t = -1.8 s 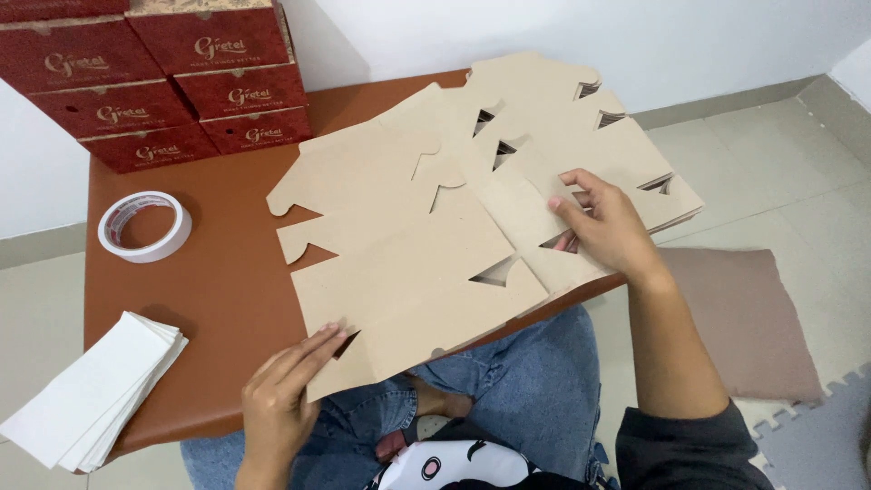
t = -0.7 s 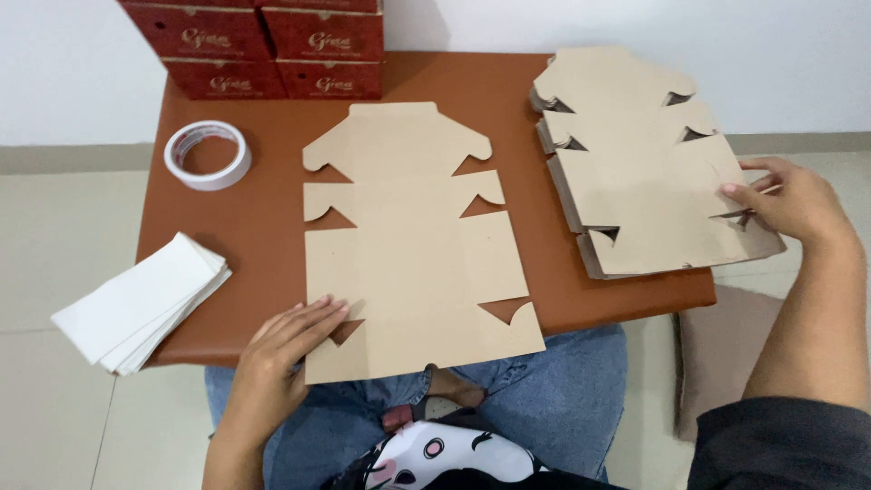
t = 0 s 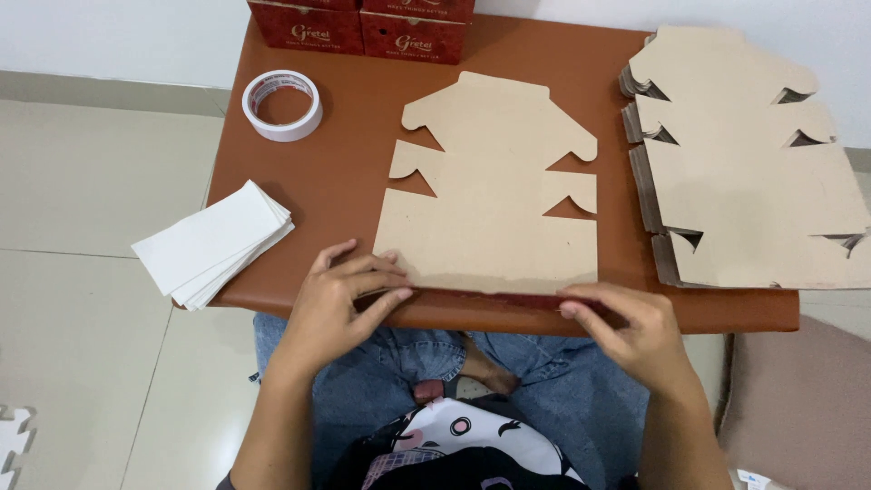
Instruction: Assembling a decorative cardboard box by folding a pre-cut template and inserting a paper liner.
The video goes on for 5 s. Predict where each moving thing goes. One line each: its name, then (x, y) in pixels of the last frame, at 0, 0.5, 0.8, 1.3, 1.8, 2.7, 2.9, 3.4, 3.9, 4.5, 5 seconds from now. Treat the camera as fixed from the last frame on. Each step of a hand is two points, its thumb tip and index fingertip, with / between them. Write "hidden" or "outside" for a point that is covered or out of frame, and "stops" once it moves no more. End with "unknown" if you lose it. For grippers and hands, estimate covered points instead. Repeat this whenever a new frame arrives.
red and tan die-cut cardboard box template: (490, 211) (483, 191) (484, 191) (482, 181) (483, 182) (473, 185) (472, 204) (482, 207) (479, 199) stops
left hand: (406, 295)/(407, 288) (407, 256)/(383, 199) (407, 259)/(408, 236) (402, 254)/(408, 231) (403, 253)/(408, 232) (467, 333)/(430, 239) (424, 320)/(429, 255) (385, 253)/(388, 242) (403, 225)/(373, 213) (404, 227)/(408, 197) (390, 223)/(403, 197)
right hand: (574, 305)/(564, 295) (547, 257)/(556, 234) (482, 322)/(510, 271) (384, 320)/(409, 259) (526, 314)/(553, 264) (508, 293)/(534, 233) (508, 332)/(536, 256) (585, 250)/(600, 228) (552, 232)/(592, 183) (410, 305)/(432, 234) (503, 286)/(523, 233)

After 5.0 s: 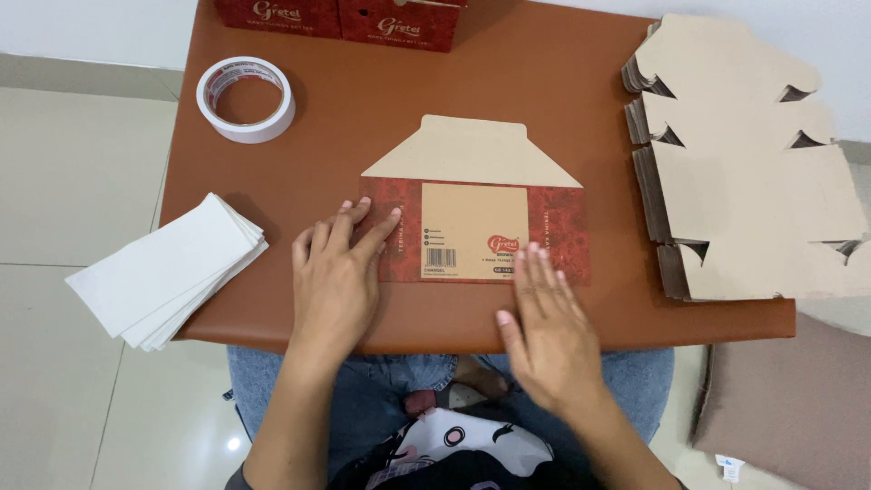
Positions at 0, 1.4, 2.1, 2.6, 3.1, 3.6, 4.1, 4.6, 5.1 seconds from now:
red and tan die-cut cardboard box template: (474, 211) (474, 211) (488, 269) (491, 236) (479, 230) (489, 227) (485, 227) (487, 234) (474, 232)
left hand: (378, 245)/(391, 214) (417, 220)/(395, 122) (382, 313)/(428, 284) (414, 232)/(394, 203) (415, 231)/(425, 214) (416, 230)/(426, 198) (435, 200)/(428, 167) (444, 205)/(460, 148) (441, 204)/(454, 168)
right hand: (504, 311)/(524, 252) (537, 228)/(574, 161) (600, 312)/(579, 302) (565, 247)/(569, 233) (521, 271)/(528, 217) (412, 271)/(434, 207) (540, 212)/(554, 185) (537, 201)/(532, 163) (515, 208)/(485, 167)

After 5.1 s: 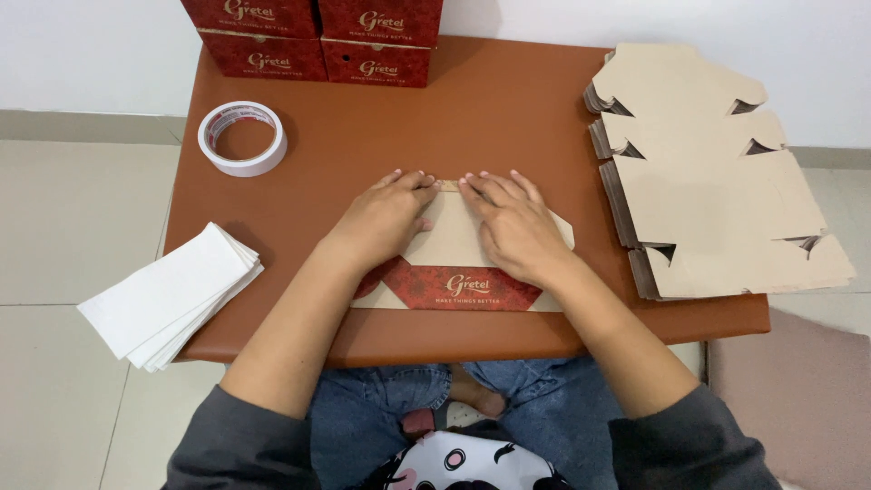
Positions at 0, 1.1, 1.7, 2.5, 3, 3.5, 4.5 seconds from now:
red and tan die-cut cardboard box template: (457, 250) (467, 249) (471, 244) (467, 245) (468, 237) (468, 244) (484, 240)
left hand: (425, 227)/(435, 193) (423, 226)/(421, 175) (422, 220)/(410, 161) (427, 224)/(447, 200) (431, 218)/(448, 195) (425, 242)/(379, 182) (450, 240)/(461, 212)
right hand: (493, 226)/(463, 191) (491, 335)/(488, 281) (549, 245)/(576, 201) (480, 228)/(497, 193) (489, 217)/(496, 195) (501, 281)/(513, 238) (610, 425)/(611, 413)

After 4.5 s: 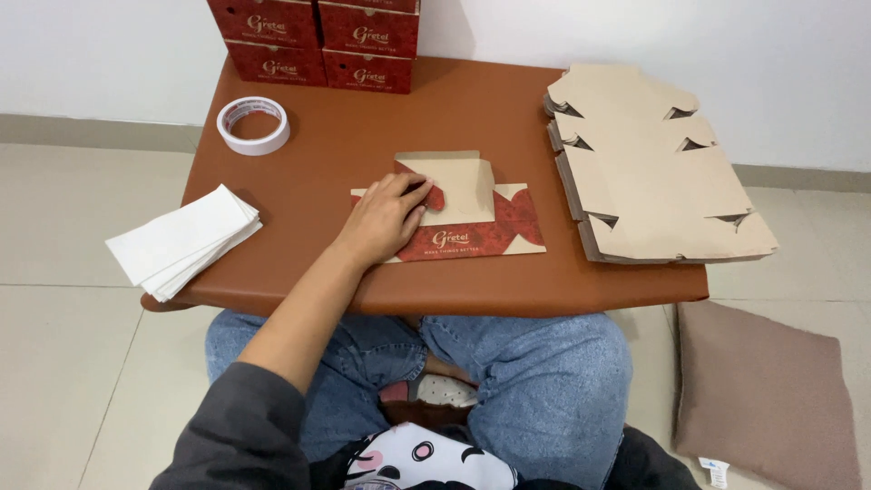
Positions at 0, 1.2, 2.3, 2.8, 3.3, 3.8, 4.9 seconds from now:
red and tan die-cut cardboard box template: (449, 214) (424, 210) (406, 189) (414, 206) (423, 193) stops
left hand: (420, 212)/(430, 190) (376, 186)/(363, 159) (408, 216)/(401, 217) (427, 300)/(444, 253) (460, 295)/(454, 232) (465, 309)/(444, 235) (420, 284)/(395, 236)
right hand: (583, 415)/(586, 406) (657, 411)/(661, 404) (486, 255)/(488, 240) (504, 274)/(493, 270) (463, 279)/(458, 252) (457, 315)/(455, 274) (445, 311)/(442, 268)

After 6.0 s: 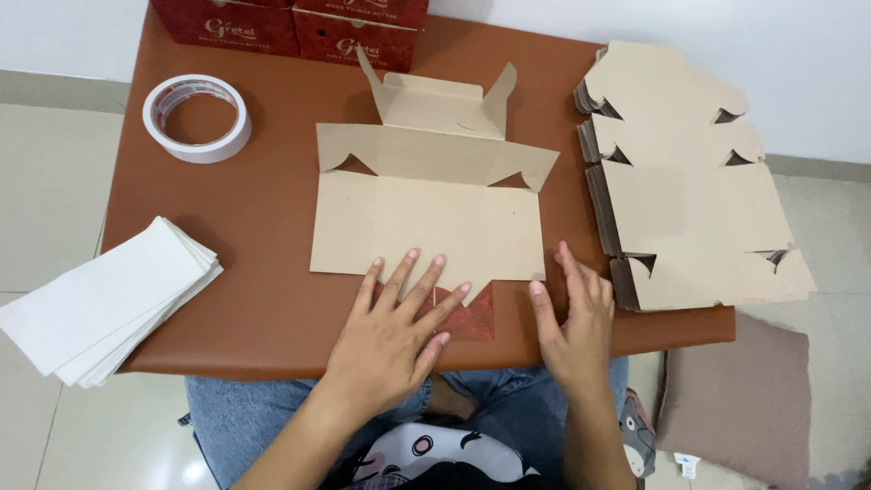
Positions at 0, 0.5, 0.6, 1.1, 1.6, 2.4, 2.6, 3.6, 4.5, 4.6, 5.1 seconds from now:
red and tan die-cut cardboard box template: (433, 218) (432, 214) (432, 211) (436, 213) (428, 208) (419, 206) (428, 215) (437, 216) (454, 216) (460, 217) (462, 209)
left hand: (446, 336)/(466, 280) (445, 336)/(465, 288) (445, 338)/(465, 290) (446, 340)/(469, 289) (449, 340)/(466, 288) (441, 349)/(459, 290) (449, 353)/(456, 287) (397, 316)/(339, 253) (445, 360)/(424, 266) (435, 309)/(424, 254) (428, 246)/(430, 202)
right hand: (534, 288)/(562, 249) (526, 263)/(531, 249) (526, 262)/(530, 240) (525, 223)/(527, 180) (480, 281)/(475, 239) (463, 311)/(463, 253) (458, 333)/(469, 272) (440, 249)/(422, 202) (474, 287)/(464, 235) (470, 301)/(459, 243) (481, 276)/(464, 245)

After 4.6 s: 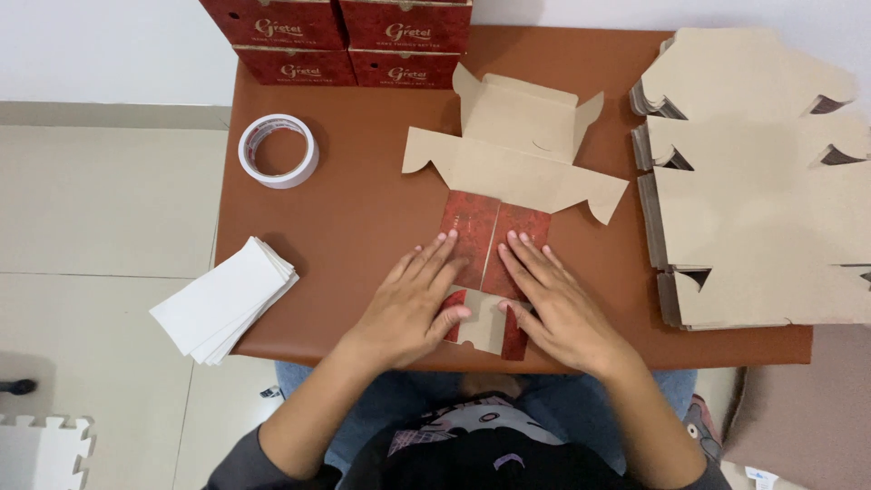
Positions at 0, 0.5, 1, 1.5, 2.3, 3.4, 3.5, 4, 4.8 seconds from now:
red and tan die-cut cardboard box template: (498, 225) (502, 217) (487, 247) (481, 246) (488, 244) (484, 243) (483, 246) (478, 258) (475, 263)
left hand: (471, 313)/(464, 260) (469, 251)/(472, 209) (466, 297)/(460, 253) (465, 296)/(459, 251) (468, 269)/(435, 186) (491, 256)/(463, 187) (474, 256)/(461, 197) (439, 314)/(449, 229) (368, 358)/(411, 315)
right hand: (508, 306)/(498, 250) (518, 282)/(504, 251) (571, 223)/(602, 172) (497, 257)/(503, 209) (493, 257)/(506, 201) (494, 255)/(504, 200) (497, 257)/(503, 200) (534, 272)/(539, 196) (597, 308)/(576, 275)

